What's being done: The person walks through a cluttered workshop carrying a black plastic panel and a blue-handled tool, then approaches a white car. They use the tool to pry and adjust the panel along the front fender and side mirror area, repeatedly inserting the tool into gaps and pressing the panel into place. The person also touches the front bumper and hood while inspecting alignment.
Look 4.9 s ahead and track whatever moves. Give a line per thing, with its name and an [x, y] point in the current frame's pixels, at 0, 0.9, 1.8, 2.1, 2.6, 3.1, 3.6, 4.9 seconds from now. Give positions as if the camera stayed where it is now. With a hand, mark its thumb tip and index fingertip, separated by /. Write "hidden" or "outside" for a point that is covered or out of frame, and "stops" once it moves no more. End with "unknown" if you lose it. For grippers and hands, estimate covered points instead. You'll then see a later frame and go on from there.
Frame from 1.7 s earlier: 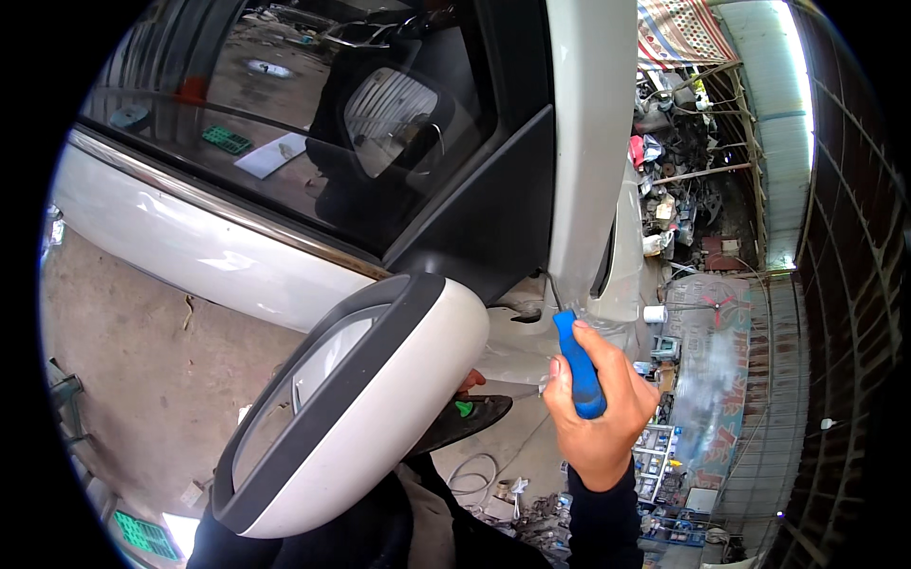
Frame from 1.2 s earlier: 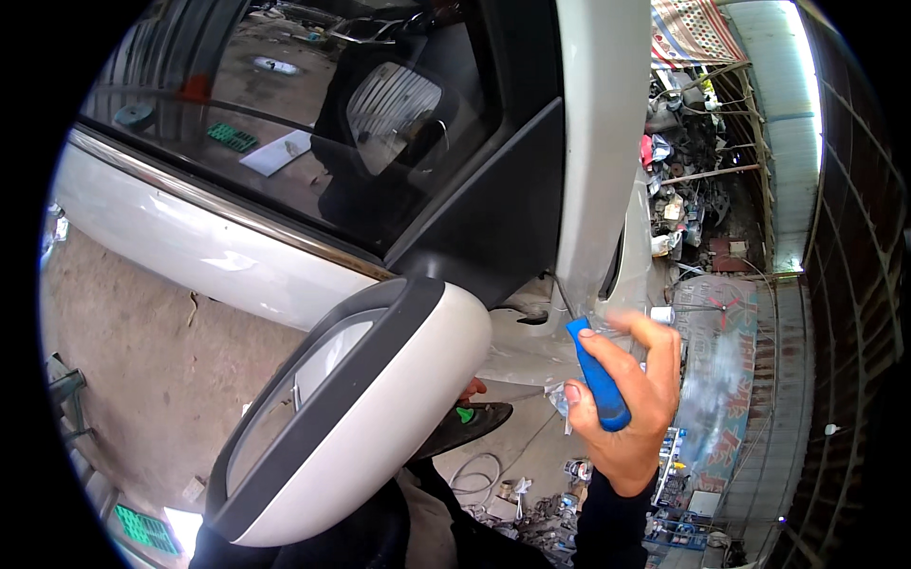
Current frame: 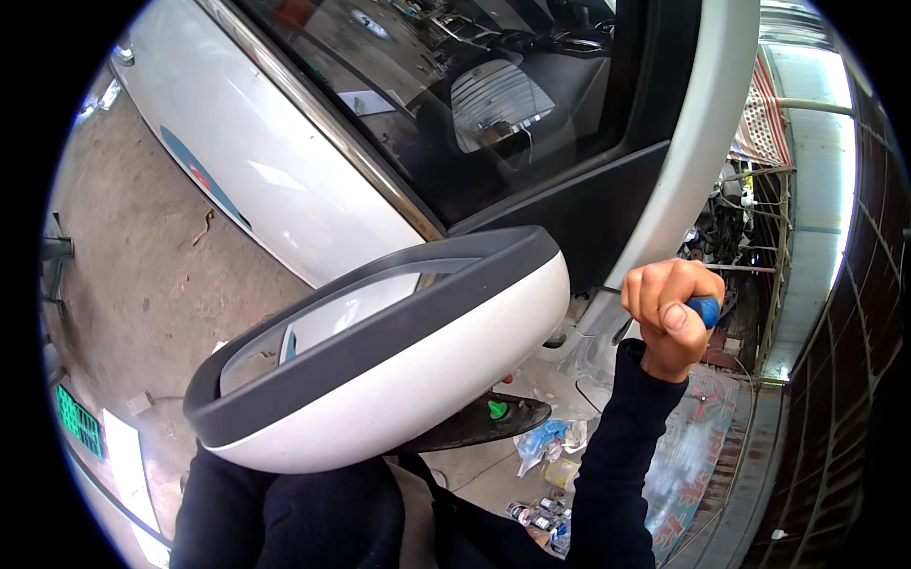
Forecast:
blue-handled pry tool: [697, 310] [656, 367] [646, 357] [625, 377] [601, 387] [561, 364] [557, 358] [553, 391]
black triangular plastic panel: hidden hidden hidden [521, 403] [546, 407] [548, 405] [551, 398] [514, 424]
right hand: [669, 312]/[670, 319] [625, 385]/[642, 367] [664, 389]/[649, 375] [624, 416]/[623, 396] [608, 440]/[595, 410] [526, 406]/[548, 389] [532, 373]/[546, 361] [550, 413]/[564, 384]

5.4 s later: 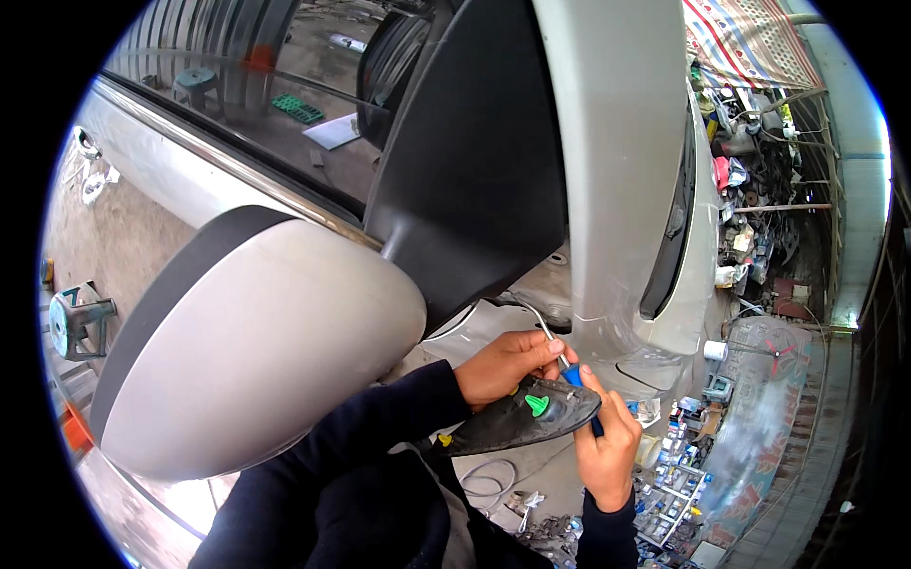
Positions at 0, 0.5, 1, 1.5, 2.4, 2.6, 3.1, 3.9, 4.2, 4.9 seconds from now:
blue-handled pry tool: [571, 374] [573, 374] [577, 371] [577, 357] [565, 365] [574, 368] [578, 367] [574, 358] [581, 363] [546, 482]
black triangular plastic panel: [524, 418] [519, 419] [511, 416] [504, 404] [494, 408] [490, 406] [508, 423] [510, 409] [523, 426] [485, 426]
left hand: [560, 343]/[572, 362] [563, 342]/[575, 364] [560, 336]/[579, 359] [558, 319]/[578, 348] [553, 322]/[561, 359] [548, 327]/[565, 356] [554, 334]/[560, 366] [554, 325]/[562, 364] [562, 347]/[563, 375] [500, 363]/[503, 387]
right hand: [579, 409]/[589, 367] [581, 411]/[591, 368] [594, 415]/[591, 364] [595, 400]/[592, 342] [587, 404]/[578, 343] [578, 394]/[573, 344] [579, 386]/[582, 344] [579, 381]/[586, 333] [583, 384]/[589, 353] [517, 466]/[541, 438]

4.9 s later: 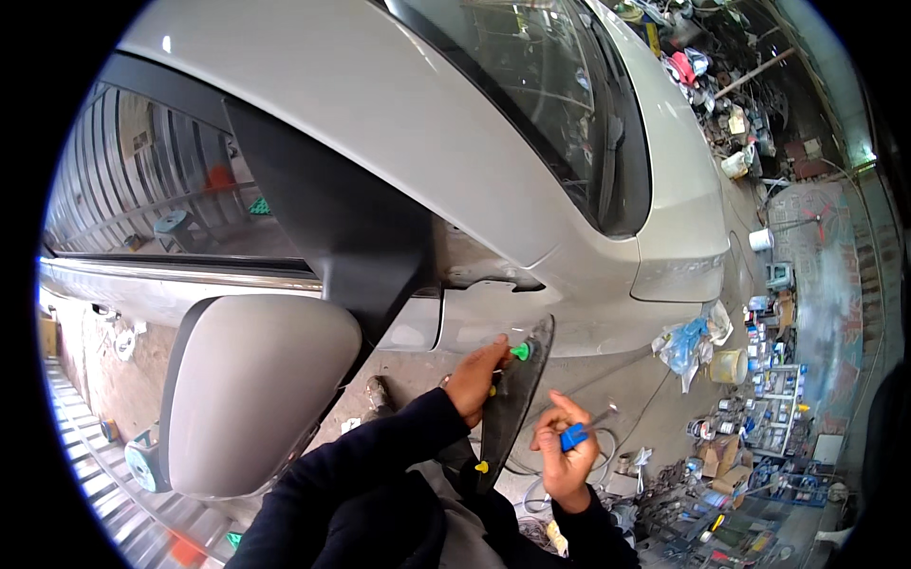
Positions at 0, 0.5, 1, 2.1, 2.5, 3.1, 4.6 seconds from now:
blue-handled pry tool: [572, 437] [598, 406] [568, 348] [531, 329] [536, 330] [540, 326] [520, 313]
black triangular plastic panel: [510, 401] [517, 416] [496, 378] [451, 304] [450, 306] [437, 293] [470, 267]
left hand: [501, 339]/[515, 360] [506, 375]/[519, 362] [444, 357]/[463, 336] [443, 336]/[424, 298] [450, 347]/[422, 300] unknown
right hand: [538, 429]/[552, 395] [568, 409]/[570, 385] [543, 355]/[545, 339] [511, 322]/[525, 296] [513, 320]/[530, 299] [514, 315]/[528, 304] [495, 301]/[510, 300]

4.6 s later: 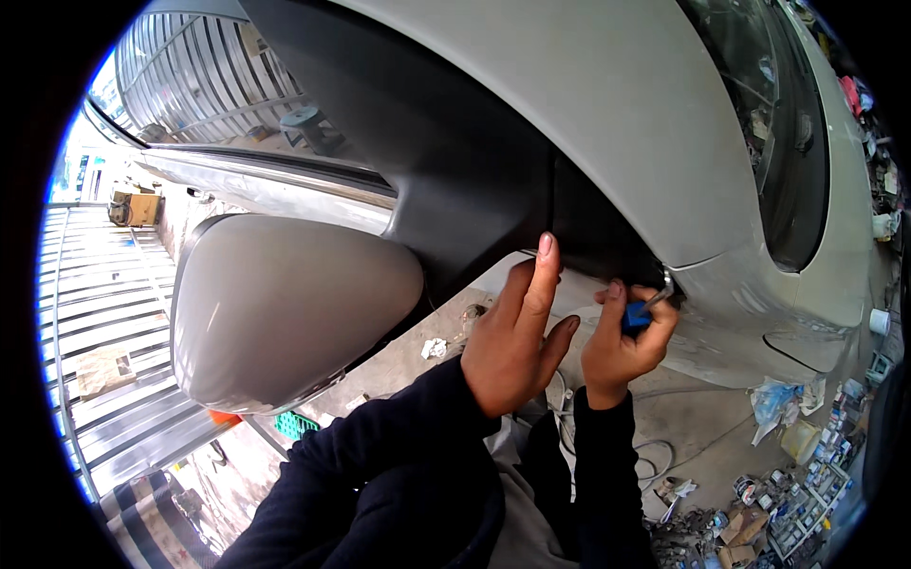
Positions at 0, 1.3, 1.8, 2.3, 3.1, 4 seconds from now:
blue-handled pry tool: [639, 312] [595, 356] [599, 303] [594, 325] [548, 372] [521, 394]
black triangular plastic panel: [598, 235] [608, 237] [541, 288] [566, 244] [609, 231] [602, 230]
left hand: [562, 323]/[541, 233] [605, 333]/[604, 331] [615, 348]/[627, 326] [609, 347]/[611, 298] [533, 352]/[555, 351] [510, 365]/[532, 367]
right hand: [616, 286]/[634, 292] [622, 359]/[642, 348] [491, 459]/[548, 441] [535, 386]/[571, 376] [549, 346]/[578, 347] [559, 345]/[586, 342]

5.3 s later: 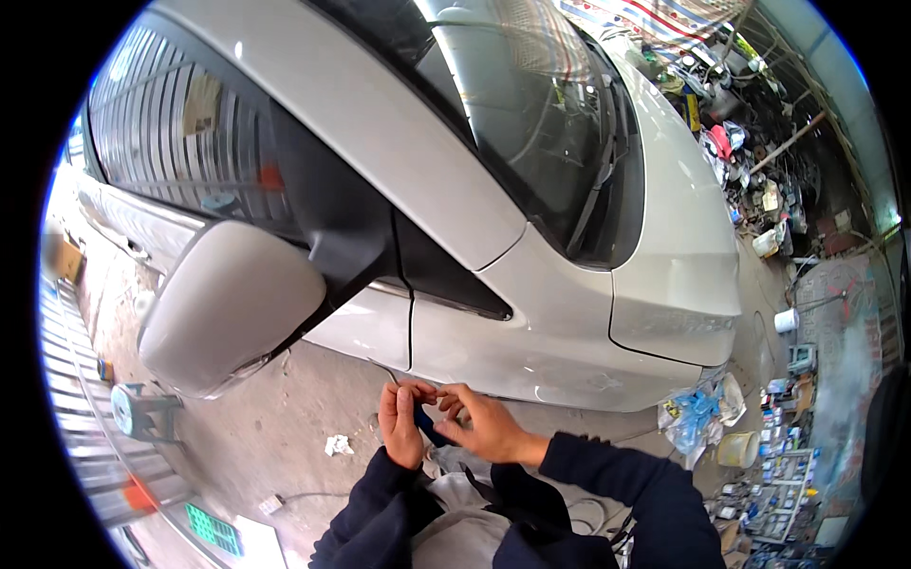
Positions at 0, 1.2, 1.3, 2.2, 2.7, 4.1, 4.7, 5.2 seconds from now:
blue-handled pry tool: [417, 413] [451, 418] [452, 421] [487, 416] [597, 479] [688, 477] [706, 473] [722, 437]
left hand: [405, 389]/[419, 394] [424, 277]/[412, 278] [424, 272]/[412, 276] [390, 239]/[389, 273] [497, 477]/[485, 472] [674, 478]/[659, 479] [728, 465]/[715, 468] [737, 441]/[724, 448]
right hand: [441, 422]/[443, 394] [441, 431]/[442, 430] [438, 433]/[439, 432] [479, 433]/[477, 429] [590, 488]/[583, 491] [687, 480]/[687, 481] [707, 477]/[704, 476] [720, 442]/[721, 446]

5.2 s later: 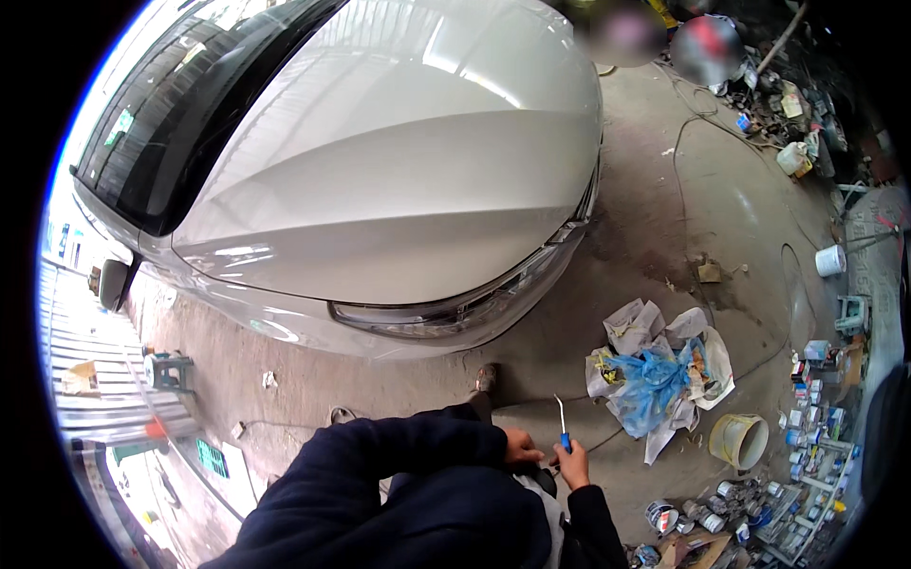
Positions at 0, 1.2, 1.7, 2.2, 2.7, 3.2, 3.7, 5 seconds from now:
blue-handled pry tool: [565, 438] [671, 403] [604, 421] [606, 429] [597, 415] [589, 406] [614, 386] [676, 283]
left hand: [542, 458]/[526, 459] [499, 487]/[494, 488] [482, 477]/[473, 479] [544, 484]/[537, 482] [592, 468]/[580, 479] [586, 457]/[562, 468] [633, 414]/[607, 424] [613, 236]/[593, 220]
right hand: [555, 445]/[560, 453] [666, 409]/[663, 415] [599, 425]/[596, 434] [599, 433]/[601, 442] [594, 421]/[594, 427] [587, 411]/[585, 416] [612, 389]/[610, 398] [676, 282]/[679, 286]

